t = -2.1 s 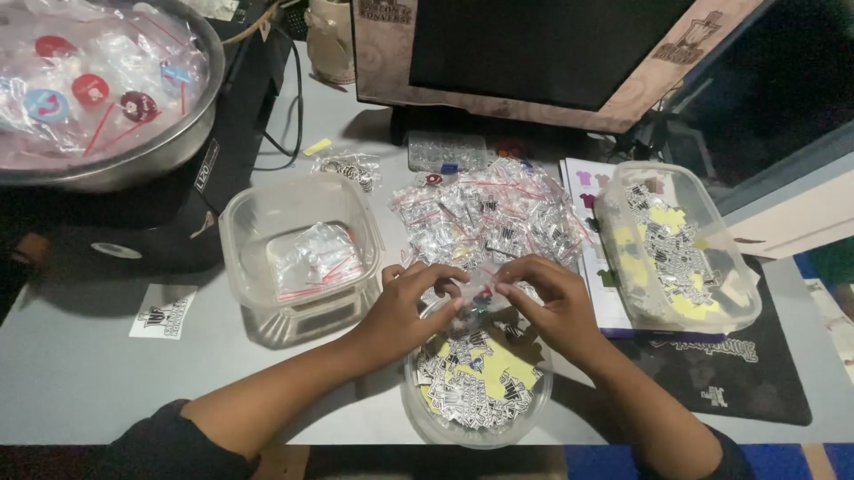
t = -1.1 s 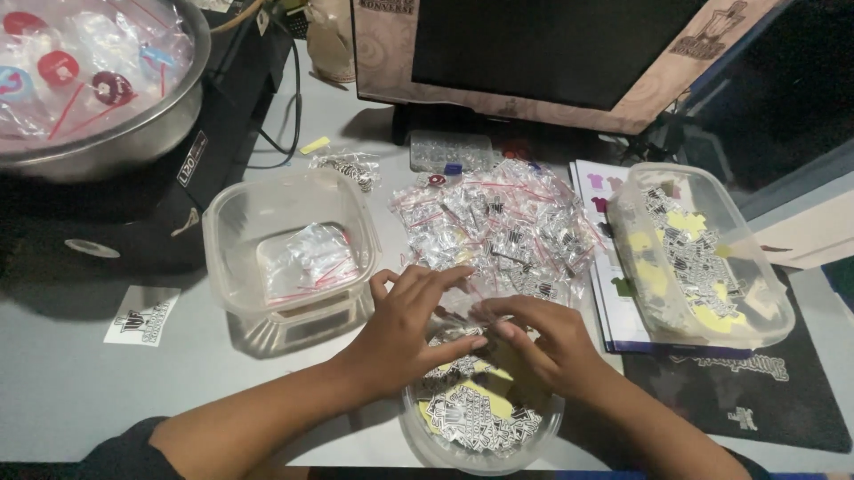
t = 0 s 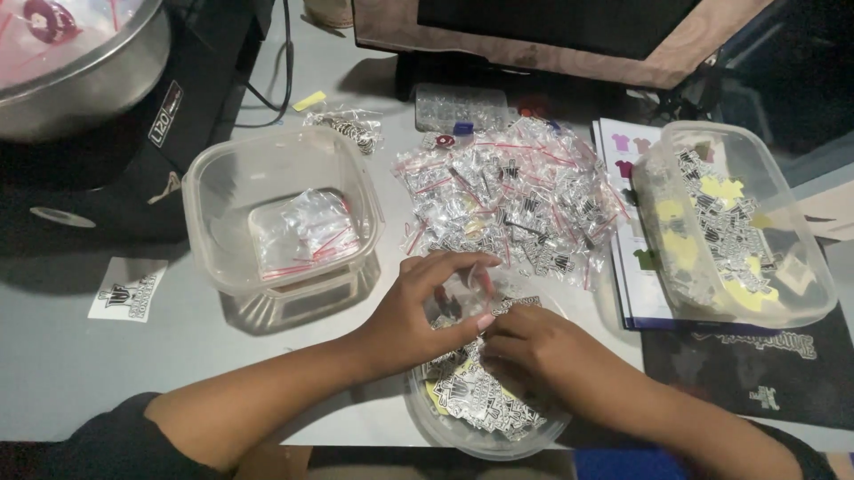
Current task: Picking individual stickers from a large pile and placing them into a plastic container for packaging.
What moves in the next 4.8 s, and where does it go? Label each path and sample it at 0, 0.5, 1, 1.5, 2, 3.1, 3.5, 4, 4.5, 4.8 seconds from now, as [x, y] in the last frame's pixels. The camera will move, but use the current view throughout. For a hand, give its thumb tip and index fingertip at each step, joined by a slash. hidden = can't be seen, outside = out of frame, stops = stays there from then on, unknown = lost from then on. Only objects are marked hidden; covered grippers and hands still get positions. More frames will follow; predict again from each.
right hand: [486, 356]/[493, 360] [480, 352]/[480, 350] [488, 356]/[486, 352] [495, 367]/[485, 355] [501, 333]/[497, 328] [496, 362]/[486, 326] [492, 362]/[505, 361] [493, 360]/[491, 353] [498, 371]/[492, 354] [503, 377]/[486, 354]

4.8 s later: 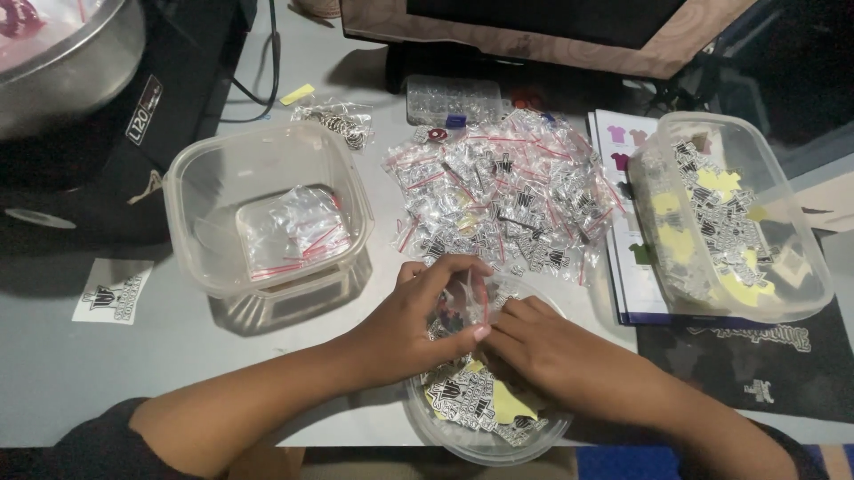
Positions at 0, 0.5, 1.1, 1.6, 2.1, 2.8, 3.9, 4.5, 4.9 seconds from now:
small clear zip bag with red seal: [460, 303] [457, 301] [455, 296] [453, 293] [456, 292] [475, 315] [457, 298] [452, 293] [441, 289]
left hand: [483, 334]/[487, 274] [481, 330]/[484, 273] [478, 327]/[481, 270] [469, 316]/[481, 258] [478, 310]/[484, 248] [479, 339]/[502, 283] [488, 323]/[491, 258] [478, 321]/[483, 262] [471, 311]/[476, 255]
right hand: [495, 376]/[478, 352] [512, 368]/[496, 346] [496, 334]/[485, 327] [495, 329]/[490, 324] [508, 319]/[493, 307] [508, 312]/[517, 266] unknown

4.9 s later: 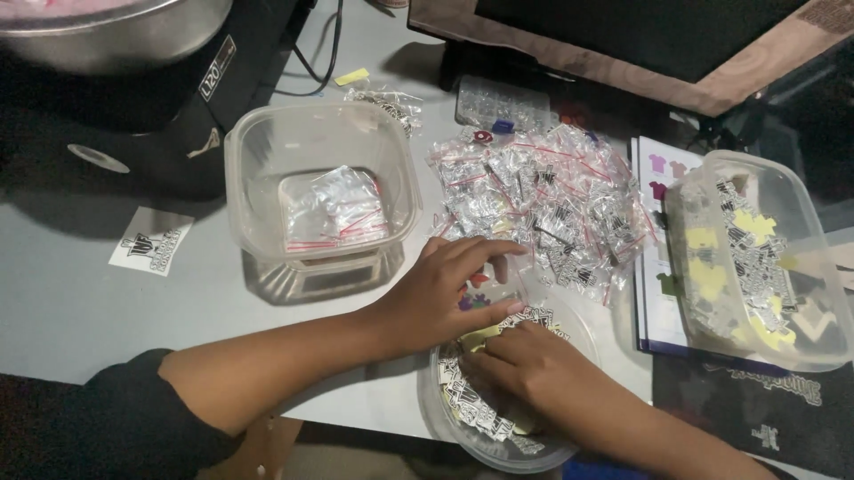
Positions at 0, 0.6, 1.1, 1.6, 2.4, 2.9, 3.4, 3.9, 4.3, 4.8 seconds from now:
small clear zip bag with red seal: [487, 285] [493, 283] [516, 284] [515, 299] [534, 285] [543, 277] [662, 227] [620, 237] [599, 239] [591, 242]
handful of black-and-white stickers with yellow backs: hidden hidden hidden hidden hidden hidden hidden hidden [519, 356] [539, 357]
left hand: [516, 311]/[526, 258] [516, 308]/[525, 258] [518, 317]/[533, 259] [519, 332]/[543, 273] [523, 311]/[531, 258] [512, 279]/[517, 274] [520, 295]/[528, 268] [531, 321]/[563, 299] [479, 340]/[515, 324] [494, 359]/[542, 354]
right hand: [483, 376]/[474, 366] [495, 353]/[488, 350] [553, 293]/[551, 287] [548, 298]/[549, 274] [571, 284]/[571, 272] [569, 280]/[575, 263] [696, 217]/[693, 210] [655, 228]/[652, 221] [634, 228]/[631, 224] [624, 239]/[621, 233]

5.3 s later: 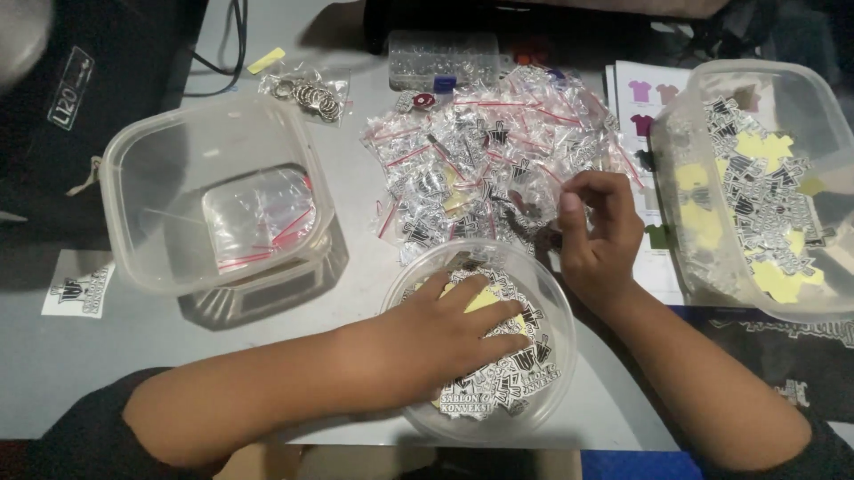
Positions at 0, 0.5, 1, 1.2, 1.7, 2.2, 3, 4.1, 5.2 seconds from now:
small clear zip bag with red seal: [534, 207] [529, 205] [530, 205] [531, 203] [530, 204] [531, 203] [531, 205] [493, 232] [432, 185]
handful of black-and-white stickers with yellow backs: [491, 357] [512, 351] [526, 310] [518, 305] [510, 298] [509, 300] [511, 286] [465, 348] hidden
left hand: [432, 363]/[524, 340] [458, 379]/[521, 321] [471, 345]/[531, 277] [458, 326]/[520, 291] [461, 313]/[517, 293] [489, 330]/[481, 310] [483, 309]/[488, 287] [512, 263]/[502, 178] [457, 200]/[447, 140]
right hand: [572, 196]/[571, 190] [571, 198]/[571, 195] [571, 197]/[572, 194] [571, 198]/[570, 194] [571, 199]/[571, 194] [569, 199]/[567, 191] [568, 199]/[566, 193] [536, 239]/[521, 221] [535, 315]/[516, 301]

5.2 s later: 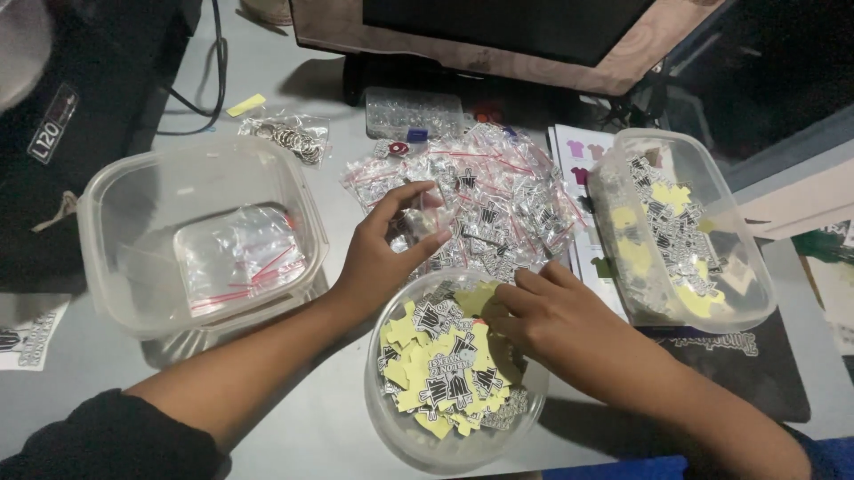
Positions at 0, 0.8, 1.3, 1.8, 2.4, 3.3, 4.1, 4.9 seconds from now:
left hand: [446, 238]/[434, 185] [451, 250]/[441, 199] [455, 259]/[440, 193] [447, 256]/[435, 192] [455, 253]/[439, 195] [454, 245]/[442, 196] [457, 249]/[445, 199] [453, 257]/[447, 201]
right hand: [514, 340]/[497, 328] [559, 356]/[497, 344] [488, 248]/[483, 234] [476, 224]/[461, 217] [513, 268]/[508, 259] [456, 370]/[466, 346] [468, 364]/[470, 354] [450, 220]/[450, 205]

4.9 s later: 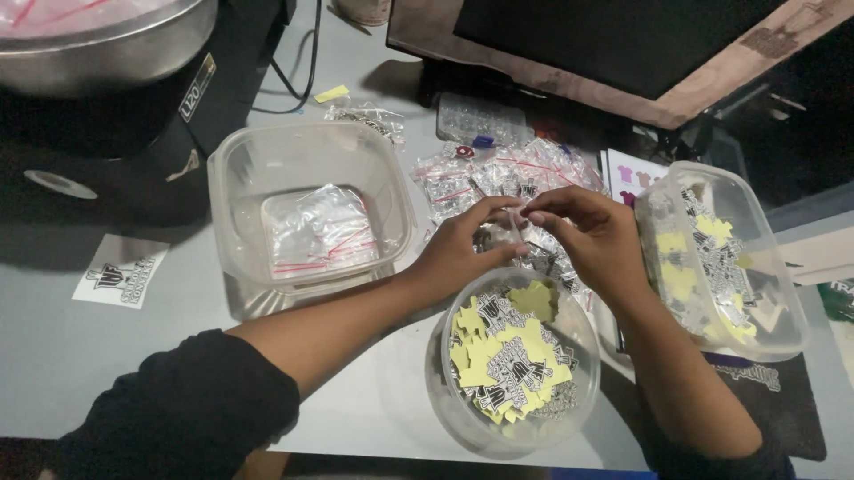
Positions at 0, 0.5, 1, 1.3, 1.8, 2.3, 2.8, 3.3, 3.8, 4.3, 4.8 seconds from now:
right hand: [528, 221]/[531, 207] [540, 310]/[539, 301] [556, 344]/[547, 331] [548, 358]/[541, 349] [542, 325]/[545, 317] [540, 331]/[543, 324] [536, 341]/[537, 337] [545, 338]/[549, 339] [552, 333]/[554, 334] [565, 337]/[557, 333] [568, 333]/[564, 332]

